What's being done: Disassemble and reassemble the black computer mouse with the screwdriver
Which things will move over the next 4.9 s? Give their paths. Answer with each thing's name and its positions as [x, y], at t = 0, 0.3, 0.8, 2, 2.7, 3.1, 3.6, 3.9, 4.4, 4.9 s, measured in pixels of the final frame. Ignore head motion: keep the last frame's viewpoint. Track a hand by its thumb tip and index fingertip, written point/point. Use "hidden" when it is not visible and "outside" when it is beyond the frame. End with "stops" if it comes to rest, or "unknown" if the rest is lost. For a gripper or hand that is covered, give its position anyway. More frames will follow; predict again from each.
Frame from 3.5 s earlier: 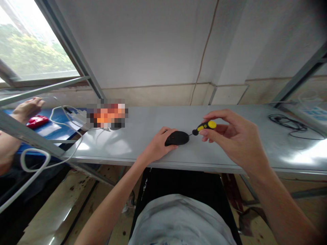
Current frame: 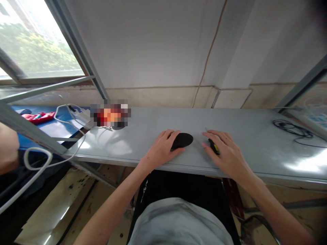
left hand: [183, 148]/[182, 132] [176, 138]/[175, 133] [177, 141]/[175, 129] [176, 141]/[177, 129] [172, 143]/[166, 136] stops
right hand: [204, 143]/[201, 134] [186, 140]/[182, 131] [189, 142]/[187, 134] [192, 141]/[188, 134] [203, 144]/[204, 136] [202, 145]/[203, 142] [203, 144]/[202, 142] [204, 145]/[202, 141] [201, 146]/[198, 141] [200, 145]/[197, 135]

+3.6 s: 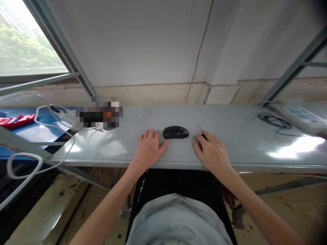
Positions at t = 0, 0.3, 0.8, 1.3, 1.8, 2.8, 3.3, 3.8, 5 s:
black and yellow screwdriver: [204, 137] [204, 137] [204, 137] [204, 137] [204, 137] [204, 137] [204, 137] [204, 137] [201, 120]
left hand: [165, 141]/[160, 134] [165, 141]/[160, 134] [165, 141]/[161, 132] [165, 141]/[161, 133] [177, 141]/[176, 126] [167, 127]/[168, 131] [180, 144]/[176, 131] stops
right hand: [196, 140]/[196, 138] [197, 140]/[195, 137] [194, 142]/[191, 137] [194, 141]/[190, 132] [184, 138]/[179, 126] [181, 140]/[175, 129] [181, 141]/[176, 131] [202, 136]/[205, 130] [202, 123]/[199, 112]

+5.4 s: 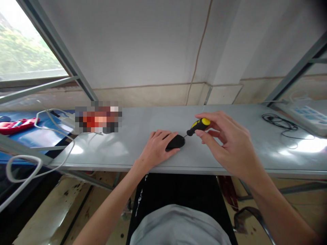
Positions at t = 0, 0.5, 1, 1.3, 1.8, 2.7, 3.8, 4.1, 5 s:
black and yellow screwdriver: [197, 126] [195, 126] [197, 125] [194, 129] [192, 133] [193, 129] [193, 134] [191, 134] [193, 132]
right hand: [199, 130]/[194, 118] [197, 131]/[192, 119] [198, 129]/[193, 117] [197, 134]/[187, 123] [196, 133]/[186, 128] [199, 130]/[190, 124] [199, 133]/[188, 128] [197, 132]/[187, 130] [196, 130]/[190, 126]

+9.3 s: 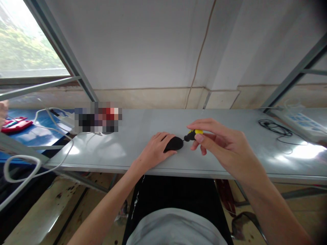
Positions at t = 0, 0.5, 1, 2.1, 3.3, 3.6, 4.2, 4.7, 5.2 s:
right hand: [195, 135]/[187, 129] [195, 133]/[189, 127] [198, 131]/[188, 128] [196, 131]/[190, 127] [194, 133]/[189, 127] [193, 135]/[193, 127] [194, 132]/[193, 126] [199, 130]/[190, 125] [195, 133]/[193, 128]

